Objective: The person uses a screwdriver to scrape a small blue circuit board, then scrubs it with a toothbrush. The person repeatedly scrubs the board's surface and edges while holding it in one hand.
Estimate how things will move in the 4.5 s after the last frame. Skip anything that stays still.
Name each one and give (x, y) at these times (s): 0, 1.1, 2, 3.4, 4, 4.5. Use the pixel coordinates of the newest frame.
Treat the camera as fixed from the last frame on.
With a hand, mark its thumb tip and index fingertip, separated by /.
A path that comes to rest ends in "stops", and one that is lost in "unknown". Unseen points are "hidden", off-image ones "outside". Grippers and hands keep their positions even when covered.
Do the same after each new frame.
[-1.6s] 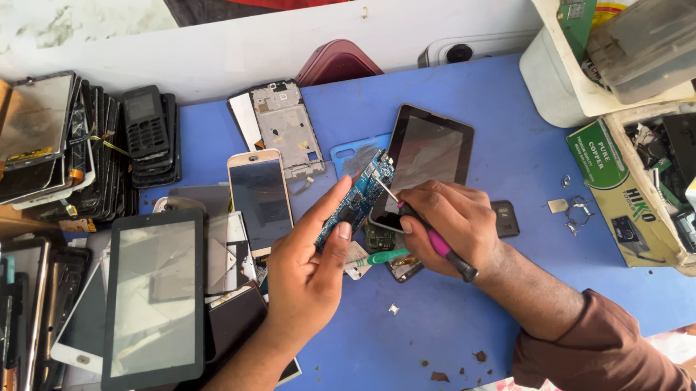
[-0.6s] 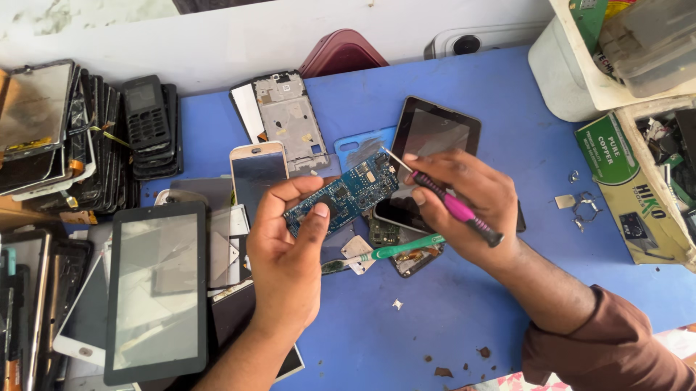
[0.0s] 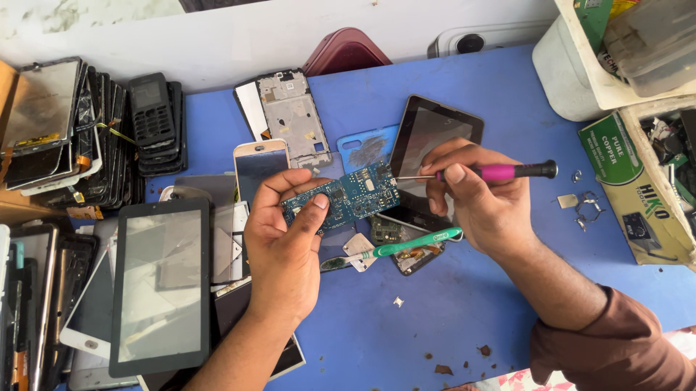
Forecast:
small blue circuit board: (341, 199) (345, 190) (354, 173) (362, 173) stops
pink and black screwdriver: (481, 173) (463, 189) (407, 264) (416, 260) (411, 265) (408, 268)
left hand: (323, 202)/(307, 175) (320, 197)/(322, 167) (307, 195)/(323, 159) (321, 206)/(333, 163) (321, 202)/(340, 161) (300, 202)/(341, 163)
right hand: (457, 170)/(437, 175) (423, 181)/(415, 165) (374, 254)/(363, 230) (381, 246)/(379, 235) (378, 250)/(374, 236) (379, 251)/(371, 236)

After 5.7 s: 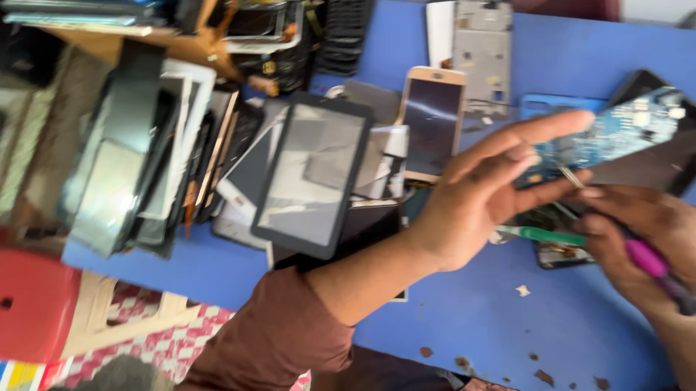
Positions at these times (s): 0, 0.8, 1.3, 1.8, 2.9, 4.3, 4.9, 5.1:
small blue circuit board: (601, 138) (590, 131) (615, 71) (597, 97) (611, 100) (589, 127) (598, 119) (595, 121)
pink and black screwdriver: (636, 248) (668, 163) (684, 120) (630, 145) (677, 174) (604, 186) (625, 185) (615, 184)
left hand: (522, 150)/(561, 138) (594, 120)/(608, 112) (604, 65)/(618, 62) (562, 100)/(580, 90) (561, 106)/(579, 99) (556, 130)/(559, 118) (552, 127)/(571, 116) (550, 127)/(568, 113)
right hand: (585, 219)/(591, 195) (673, 124)/(660, 114) (658, 95)/(650, 83) (593, 136)/(607, 115) (602, 152)/(612, 135) (584, 170)/(592, 166) (570, 170)/(604, 155) (567, 167)/(590, 154)

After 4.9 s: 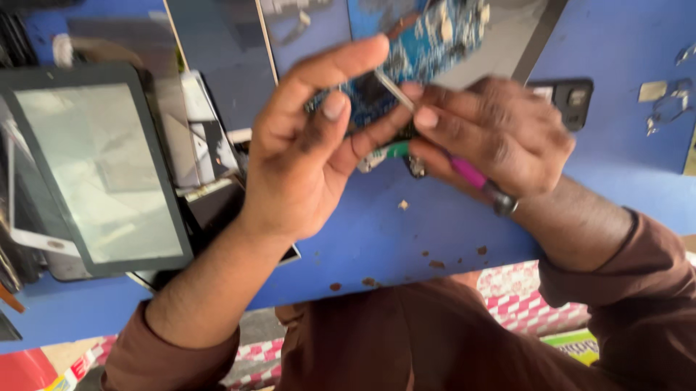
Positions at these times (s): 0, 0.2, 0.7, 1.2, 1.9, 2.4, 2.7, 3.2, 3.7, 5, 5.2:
small blue circuit board: (400, 67) (401, 66) (406, 57) (416, 51) (408, 51) (403, 58) (403, 51) (413, 49) (407, 67) (427, 68) (434, 60)
pink and black screwdriver: (457, 161) (444, 163) (459, 144) (483, 155) (494, 155) (518, 138) (523, 134) (493, 155) (484, 157) (496, 157) (514, 154)
left hand: (333, 102)/(365, 64) (334, 100)/(367, 52) (341, 73)/(387, 27) (339, 61)/(389, 9) (372, 86)/(395, 7) (363, 81)/(397, 15) (362, 76)/(393, 9) (361, 70)/(395, 20) (385, 97)/(393, 59) (407, 107)/(426, 39) (396, 109)/(411, 50)
right hand: (393, 144)/(422, 124) (388, 140)/(404, 124) (416, 115)/(434, 97) (430, 128)/(459, 102) (463, 121)/(473, 111) (474, 106)/(473, 101) (483, 97)/(481, 101) (468, 116)/(471, 116) (452, 125)/(467, 114) (478, 108)/(484, 99) (474, 124)/(486, 104)

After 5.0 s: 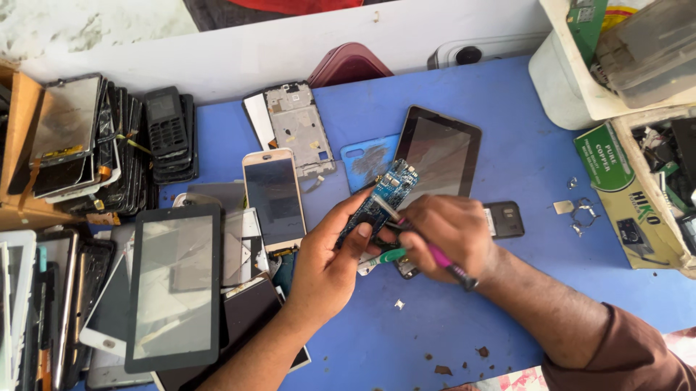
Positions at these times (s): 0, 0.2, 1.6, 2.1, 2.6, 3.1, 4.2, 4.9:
pink and black screwdriver: (431, 249) (438, 244) (441, 236) (435, 244) (431, 250) (430, 256) (417, 266) (447, 240)
left hand: (370, 226)/(376, 190) (366, 228)/(372, 196) (367, 225)/(375, 194) (367, 223)/(375, 193) (368, 225)/(376, 196) (366, 223)/(373, 195) (361, 222)/(368, 197) (356, 220)/(365, 196)
right hand: (410, 221)/(415, 216) (408, 230)/(414, 219) (416, 215)/(416, 209) (413, 218)/(416, 213) (414, 221)/(416, 210) (406, 233)/(411, 223) (400, 244)/(410, 236) (409, 231)/(410, 225)

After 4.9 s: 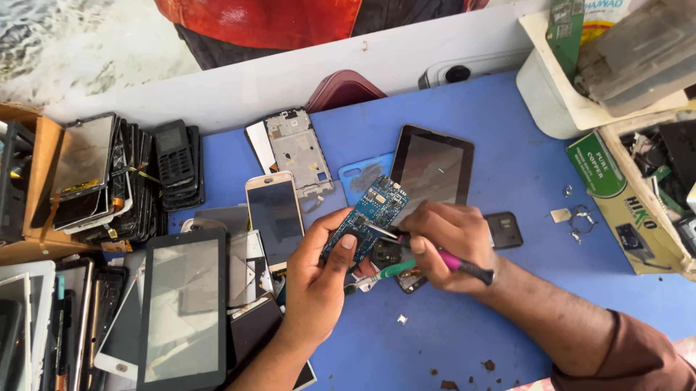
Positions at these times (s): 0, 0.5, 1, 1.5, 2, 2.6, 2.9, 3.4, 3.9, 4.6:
small blue circuit board: (365, 220) (356, 223) (355, 224) (351, 220) (350, 220) (356, 214) (352, 216) (354, 220) (348, 211) (326, 221)
pink and black screwdriver: (437, 254) (435, 259) (426, 260) (445, 250) (438, 260) (434, 263) (419, 276) (418, 289) (428, 263) (415, 280)
left hand: (351, 239)/(360, 215) (342, 238)/(354, 215) (339, 235)/(355, 216) (326, 230)/(345, 210) (325, 232)/(343, 215) (335, 231)/(352, 216) (332, 229)/(347, 214) (335, 235)/(345, 216) (339, 234)/(345, 214) (333, 226)/(343, 206)
right hand: (400, 248)/(402, 241) (408, 242)/(413, 240) (401, 243)/(407, 237) (412, 236)/(416, 235) (407, 244)/(410, 243) (401, 254)/(403, 245) (394, 263)/(396, 255) (389, 275)/(391, 258) (400, 246)/(403, 242) (388, 273)/(389, 254)

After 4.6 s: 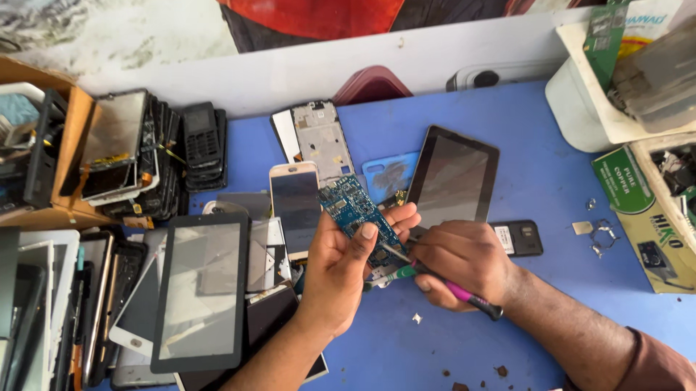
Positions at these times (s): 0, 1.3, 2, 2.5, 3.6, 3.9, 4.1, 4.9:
small blue circuit board: (359, 217) (337, 214) (327, 211) (307, 215) (334, 225) (359, 237) (377, 241) (383, 248)
pink and black screwdriver: (447, 285) (448, 270) (440, 273) (414, 237) (400, 201) stops
green and white toothbrush: (405, 273) (405, 273) (405, 273) (405, 273) (423, 252) (442, 229) (416, 259) (412, 262)
left hand: (368, 223)/(376, 203) (342, 211)/(358, 188) (333, 208)/(344, 182) (316, 206)/(328, 192) (278, 219)/(354, 196) (308, 232)/(378, 210) (322, 237)/(403, 220) (335, 253)/(407, 229)
right hand: (418, 275)/(419, 256) (416, 267)/(420, 250) (411, 269)/(410, 242) (427, 223)/(427, 204) (412, 262)/(411, 244) (431, 236)/(429, 221) (428, 258)/(426, 249) (433, 260)/(428, 258)

